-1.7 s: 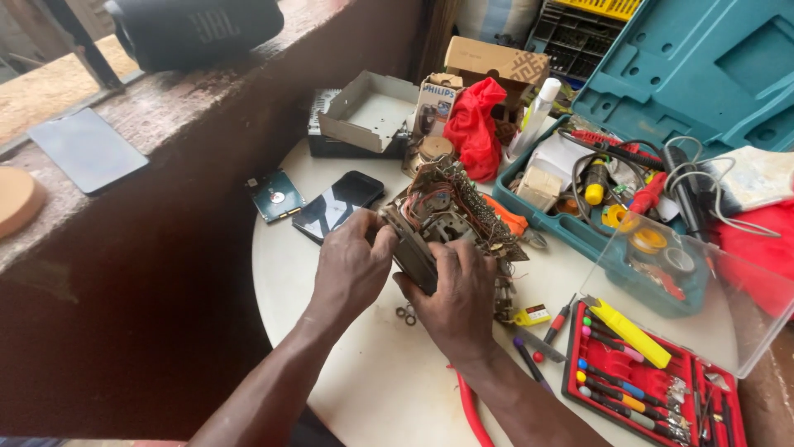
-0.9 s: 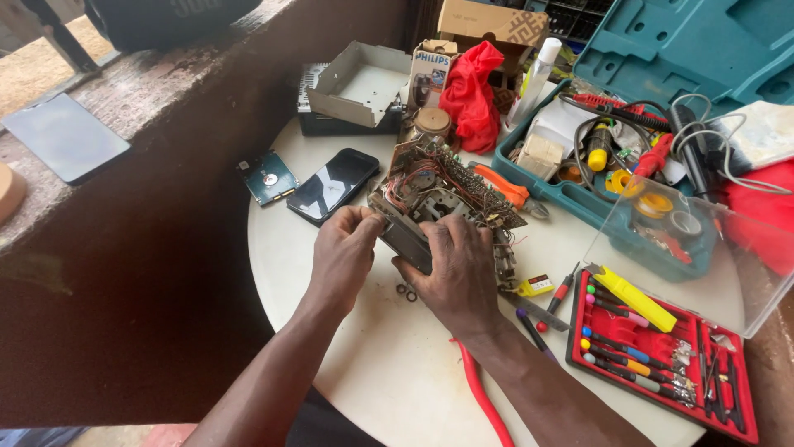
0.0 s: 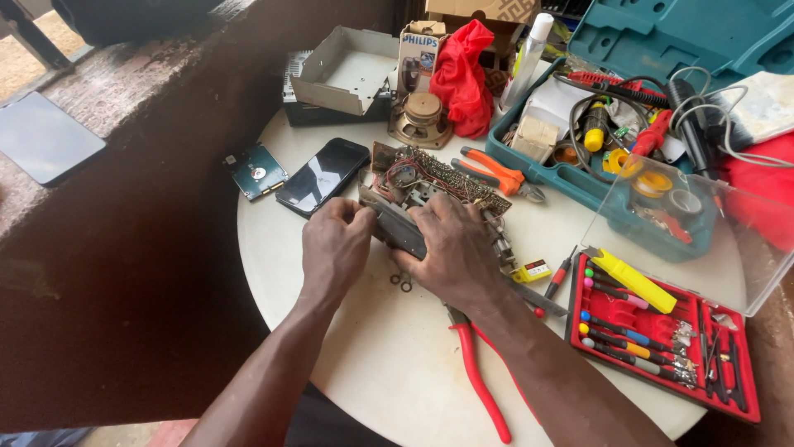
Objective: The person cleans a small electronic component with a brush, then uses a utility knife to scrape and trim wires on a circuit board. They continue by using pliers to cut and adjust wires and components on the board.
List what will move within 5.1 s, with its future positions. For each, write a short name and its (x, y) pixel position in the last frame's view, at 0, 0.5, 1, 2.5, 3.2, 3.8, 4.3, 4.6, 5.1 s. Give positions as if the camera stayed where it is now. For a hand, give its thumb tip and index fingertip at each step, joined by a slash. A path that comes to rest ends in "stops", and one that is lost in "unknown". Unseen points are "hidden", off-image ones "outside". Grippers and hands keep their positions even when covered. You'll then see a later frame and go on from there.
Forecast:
opened car cassette radio with circuit board: (431, 205) (438, 206) (449, 202) (439, 204) (459, 219) (460, 216) (453, 211) (446, 215) (448, 216)
red-handled pliers: (475, 345) (475, 345) (475, 345) (475, 345) (596, 300) (579, 273) (579, 264) (562, 246) (584, 172)
left hand: (367, 215)/(366, 221) (369, 212)/(379, 222) (392, 220)/(388, 220) (389, 216)/(387, 226) (404, 222)/(400, 226) (408, 221)/(402, 226) (392, 219)/(389, 228) stops
right hand: (386, 254)/(410, 216) (401, 237)/(422, 212) (415, 228)/(432, 213) (419, 236)/(438, 197) (555, 268)/(563, 255) (547, 208)/(565, 198) (422, 253)/(430, 225) (541, 265)/(576, 236) (557, 187)/(574, 168)

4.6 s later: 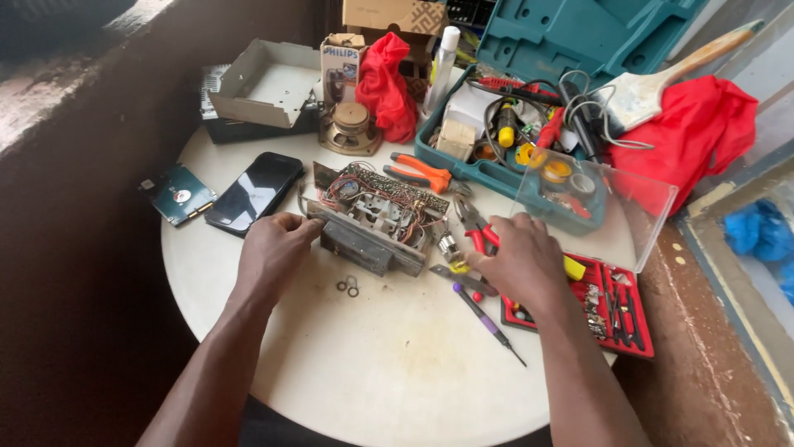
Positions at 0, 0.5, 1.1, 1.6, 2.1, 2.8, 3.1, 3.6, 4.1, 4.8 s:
red-handled pliers: (481, 236) (491, 168) (488, 149) stops
left hand: (319, 228)/(317, 237) (323, 233)/(320, 240) (318, 227)/(314, 239) (305, 234)/(315, 248) (314, 245)/(310, 239) (319, 248)/(313, 234) (314, 244)/(311, 245) (317, 247)/(316, 238) stops
right hand: (466, 256)/(494, 225) (470, 183)/(484, 164) (352, 267)/(364, 220) (355, 266)/(356, 226) (357, 271)/(360, 232) (364, 270)/(363, 234) stops

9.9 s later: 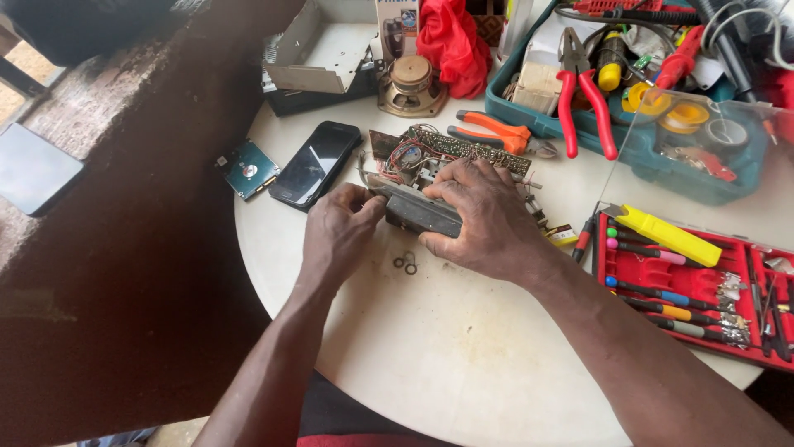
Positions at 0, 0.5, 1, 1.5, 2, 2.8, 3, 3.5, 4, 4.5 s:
left hand: (383, 202)/(378, 209) (383, 202)/(386, 216) (374, 204)/(379, 221) (375, 203)/(385, 222) (379, 200)/(385, 220) (385, 200)/(381, 213) (372, 207)/(387, 224) (377, 220)/(375, 209) (379, 214)/(375, 217) (382, 217)/(376, 210)

